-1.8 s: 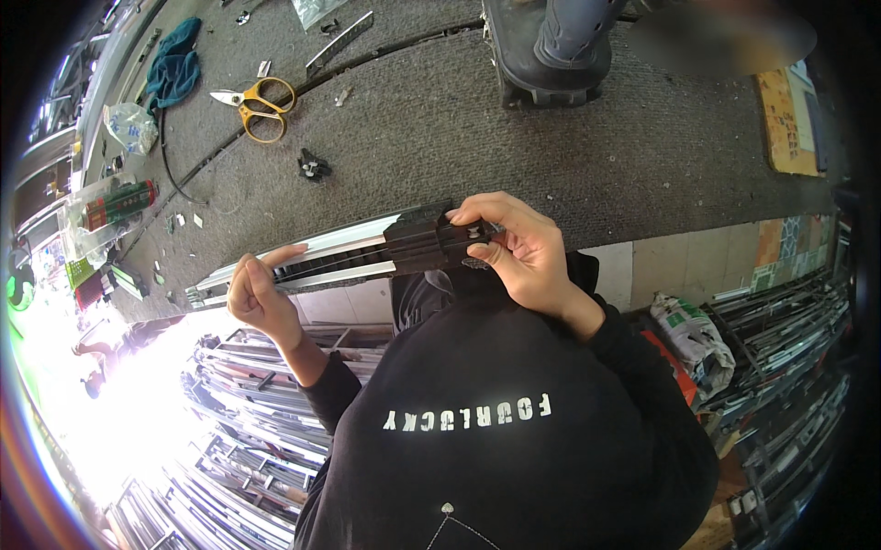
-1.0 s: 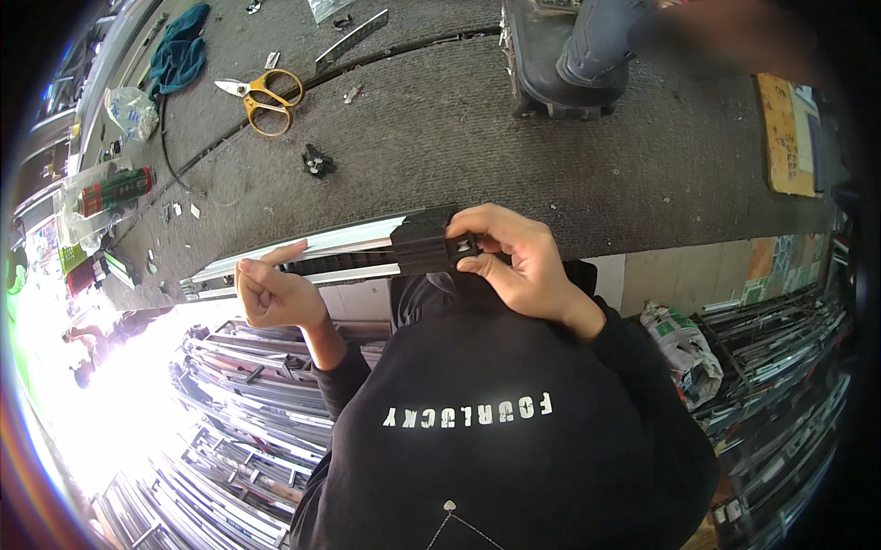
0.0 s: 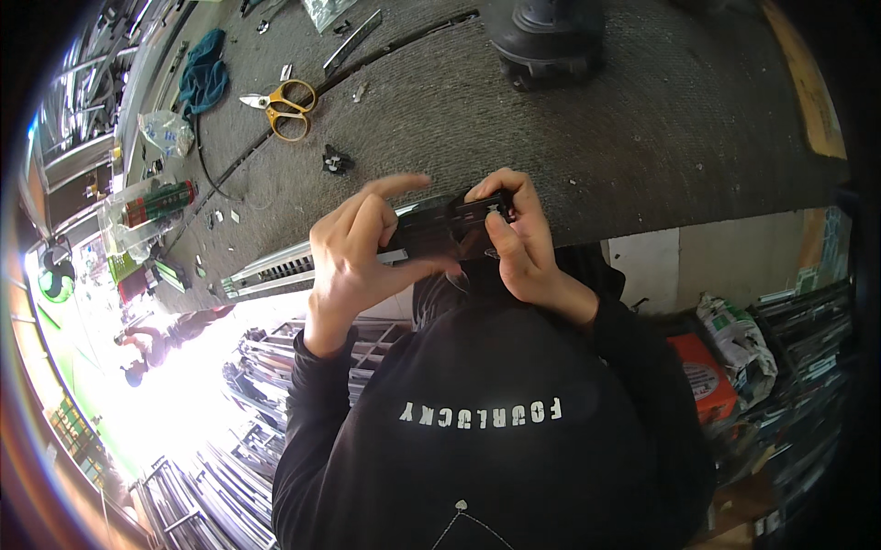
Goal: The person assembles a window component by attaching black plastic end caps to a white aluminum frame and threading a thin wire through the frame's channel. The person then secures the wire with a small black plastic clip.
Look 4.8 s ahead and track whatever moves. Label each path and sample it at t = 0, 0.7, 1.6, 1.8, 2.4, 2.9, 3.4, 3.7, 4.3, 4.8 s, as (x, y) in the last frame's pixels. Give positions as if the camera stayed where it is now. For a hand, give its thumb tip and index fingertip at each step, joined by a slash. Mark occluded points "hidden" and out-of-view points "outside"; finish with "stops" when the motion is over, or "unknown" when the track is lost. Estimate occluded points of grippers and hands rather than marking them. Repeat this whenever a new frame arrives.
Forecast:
white aluminum frame with black end caps: (383, 245) (348, 244) (358, 244) (358, 246) (363, 250) (363, 252) (362, 250) (362, 248) (347, 243) (355, 239)
thin wire: (429, 225) hidden hidden hidden hidden hidden hidden hidden (367, 232) (362, 235)
small black plastic clip: (496, 206) (474, 213) (471, 213) (470, 213) (471, 219) (469, 219) (458, 224) (452, 226) hidden hidden
left hand: (449, 250)/(380, 235) (417, 241)/(372, 242) (427, 246)/(388, 236) (426, 251)/(396, 225) (442, 261)/(386, 247) (441, 258)/(384, 247) (437, 250)/(380, 253) (433, 244)/(385, 249) (260, 220)/(273, 251) (248, 225)/(269, 247)
right hand: (483, 220)/(474, 192) (460, 228)/(456, 201) (459, 224)/(451, 204) (457, 228)/(450, 207) (457, 233)/(454, 208) (456, 235)/(454, 209) (447, 245)/(445, 210) (445, 249)/(441, 208) (467, 229)/(438, 203) (468, 226)/(458, 199)

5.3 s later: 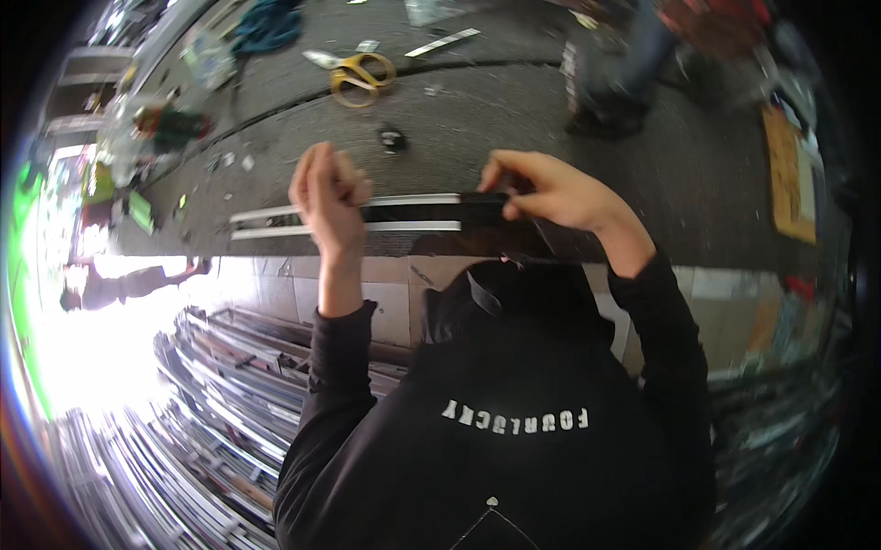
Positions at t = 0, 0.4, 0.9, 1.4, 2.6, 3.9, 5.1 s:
white aluminum frame with black end caps: (374, 216) (339, 204) (337, 221) stops
thin wire: hidden hidden hidden hidden hidden (275, 235) (278, 284)
left hand: (318, 145)/(331, 177) (349, 125)/(363, 154) (367, 107)/(378, 139) (490, 139)/(496, 144) (354, 132)/(361, 167) (242, 241)/(241, 243) (266, 286)/(261, 280)
right hand: (503, 216)/(491, 193) (527, 207)/(504, 174) (481, 183)/(490, 112) (286, 235)/(275, 181) (300, 278)/(324, 139) (322, 244)/(317, 224) (291, 294)/(290, 268)

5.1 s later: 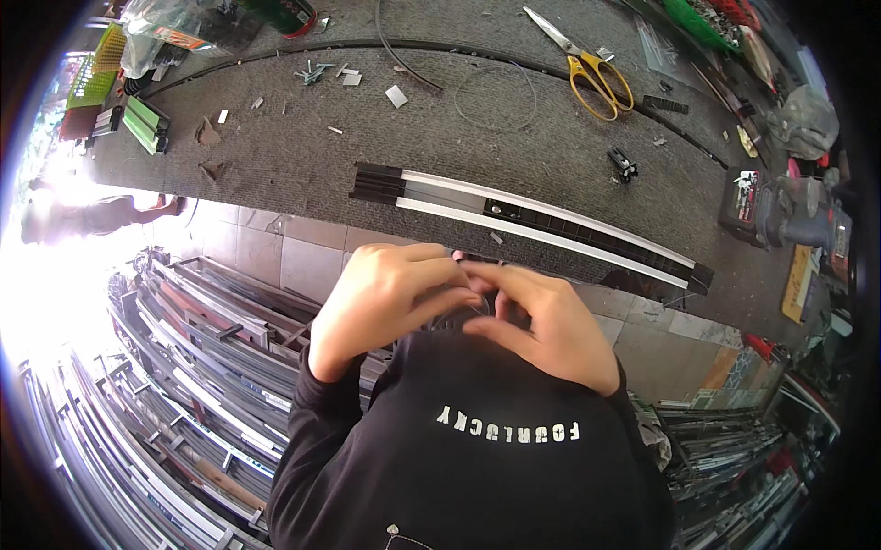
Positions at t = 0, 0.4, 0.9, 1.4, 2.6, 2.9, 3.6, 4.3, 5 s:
white aluminum frame with black end caps: (544, 224) (544, 224) (544, 224) (529, 235) (523, 230) (531, 229) (535, 226) (529, 220) (519, 216)
thin wire: (479, 296) (478, 270) (488, 276) (544, 236) (511, 232) (502, 237) (502, 242) (493, 238) (483, 233)
left hand: (448, 292)/(438, 281) (403, 258)/(394, 252) (460, 287)/(453, 270) (459, 265)/(441, 231) (452, 227)/(453, 211) (451, 228)/(478, 205) (458, 219)/(473, 202) (457, 226)/(455, 215) (458, 222)/(465, 209)
right hand: (510, 315)/(504, 277) (558, 300)/(560, 291) (498, 290)/(496, 276) (545, 253)/(554, 229) (526, 260)/(525, 232) (519, 259)/(521, 234) (512, 252)/(521, 232) (508, 248)/(515, 228) (511, 248)/(512, 231)

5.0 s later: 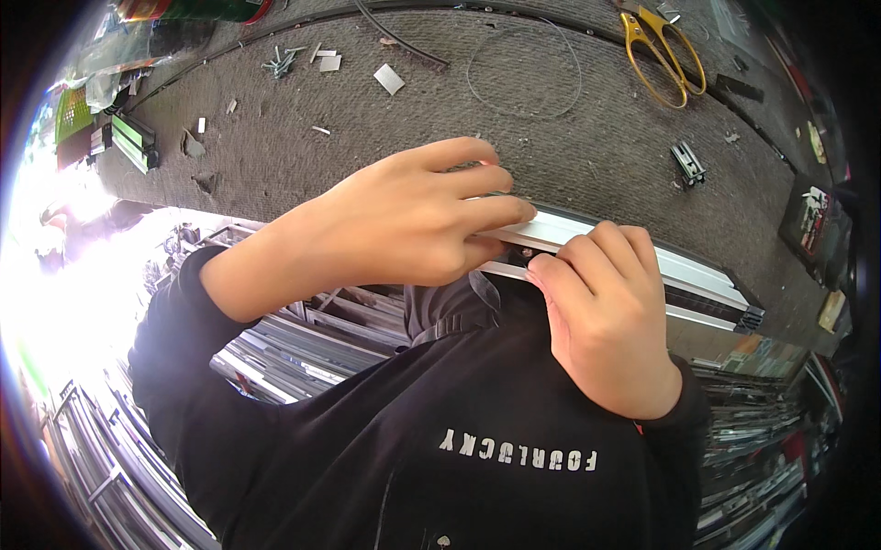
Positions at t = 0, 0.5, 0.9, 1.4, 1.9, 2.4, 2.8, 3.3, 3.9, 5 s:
white aluminum frame with black end caps: (556, 241) (566, 240) (567, 244) (578, 257) (570, 252) (567, 255) (567, 255) (573, 252) (596, 265) (597, 257)
thin wire: (509, 268) (508, 274) (507, 280) (402, 250) (399, 255) (480, 257) (492, 259) (564, 263) (601, 286) (709, 307)
left hand: (480, 250)/(488, 234) (479, 249)/(497, 222) (474, 250)/(529, 221) (128, 290)/(136, 280) (244, 274)/(242, 266) (454, 286)/(447, 260) (454, 268)/(430, 288) (442, 227)/(398, 245) (416, 230)/(370, 250) (408, 220)/(365, 242)
right hand: (544, 285)/(545, 272) (535, 282)/(550, 269) (549, 293)/(558, 266) (604, 278)/(614, 264) (598, 261)/(601, 253) (597, 272)/(599, 274) (608, 267)/(608, 267) (644, 289)/(651, 289) (624, 307)/(646, 298) (738, 324)/(741, 323)

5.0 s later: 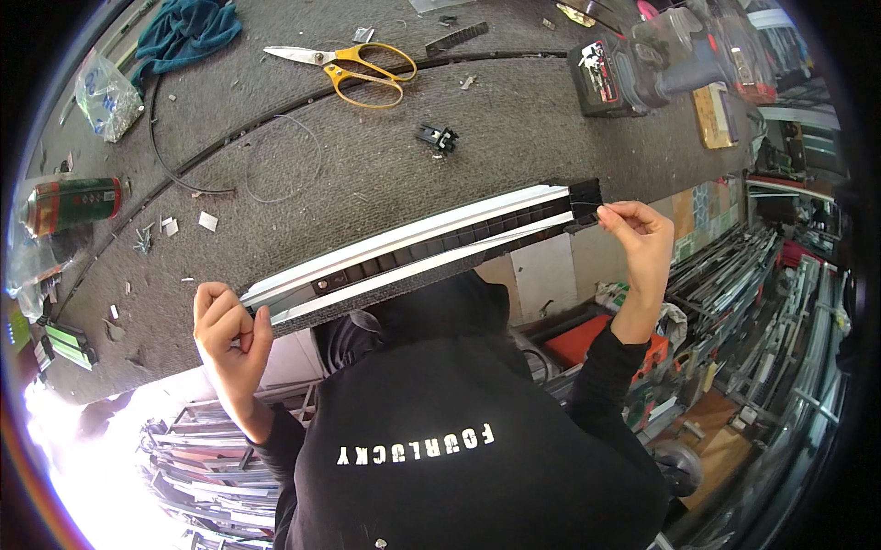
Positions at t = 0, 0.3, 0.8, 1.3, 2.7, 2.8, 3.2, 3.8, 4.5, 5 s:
white aluminum frame with black end caps: (406, 254) (407, 252) (392, 256) (392, 256) (392, 256) (392, 256) (392, 256) (383, 260) (381, 262) (389, 253)
thin wire: (530, 220) (535, 223) (512, 243) (406, 261) (373, 265) (372, 267) (362, 276) (360, 269) (359, 269) (345, 280)
left hand: (261, 312)/(237, 340) (262, 311)/(239, 340) (195, 326)/(197, 351) (271, 402)/(263, 385) (256, 308)/(260, 340) (244, 306)/(259, 340) (254, 292)/(267, 332) (263, 289)/(236, 318) (251, 295)/(237, 318) (280, 319)/(256, 328)
right hand: (601, 212)/(605, 209) (602, 211)/(607, 211) (563, 239)/(561, 228) (511, 228)/(511, 218) (505, 221)/(504, 212) (496, 227)/(496, 221) (441, 254)/(443, 251) (419, 250)/(427, 247) (433, 253)/(427, 243) (439, 256)/(437, 250)

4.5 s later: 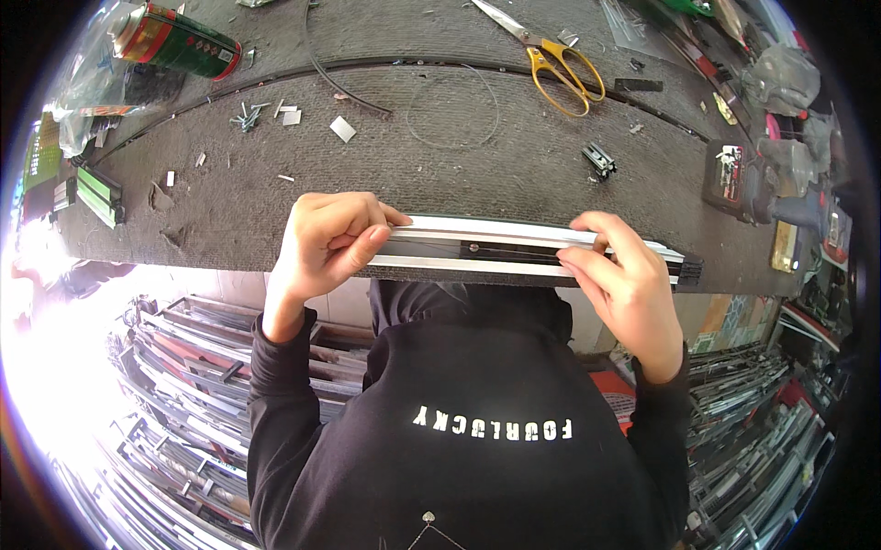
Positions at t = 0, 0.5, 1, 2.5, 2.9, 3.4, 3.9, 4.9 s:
white aluminum frame with black end caps: (515, 250) (514, 243) (521, 248) (544, 275) stops
thin wire: (515, 252) (499, 256) (534, 249) (537, 268) (532, 334) (507, 265) (525, 283) (504, 272)
left hand: (391, 227)/(349, 243) (430, 267)/(394, 266) (516, 223)/(482, 259) (574, 258)/(555, 235) (478, 463)/(479, 423) (479, 266)/(481, 250) (496, 290)/(477, 261) (482, 275)/(481, 264)
right hand: (571, 265)/(575, 254) (572, 269)/(575, 263) (566, 264)/(570, 257) (519, 256)/(509, 241) (514, 262)/(510, 240) (514, 261)/(508, 245) (513, 258)/(508, 237) (511, 260)/(504, 243)

